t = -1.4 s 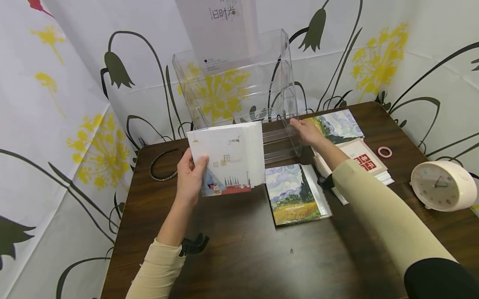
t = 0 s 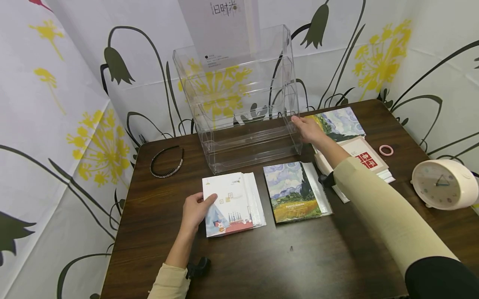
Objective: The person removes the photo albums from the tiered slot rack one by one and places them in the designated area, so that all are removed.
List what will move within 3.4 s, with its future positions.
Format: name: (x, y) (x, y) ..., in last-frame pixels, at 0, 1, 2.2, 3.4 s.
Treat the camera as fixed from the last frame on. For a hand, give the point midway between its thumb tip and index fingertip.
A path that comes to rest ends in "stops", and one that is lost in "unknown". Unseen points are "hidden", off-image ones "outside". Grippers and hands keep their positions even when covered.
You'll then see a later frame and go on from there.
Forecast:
left hand: (205, 194) (202, 194) (193, 112) (193, 31)

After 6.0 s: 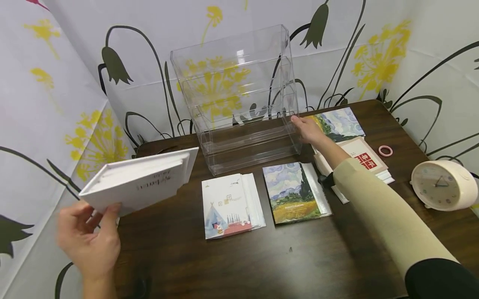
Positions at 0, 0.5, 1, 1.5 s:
white photo album with black Chinese lettering: (140, 183) (150, 239) (160, 231) hidden
left hand: (100, 200) (117, 236) (132, 225) unknown

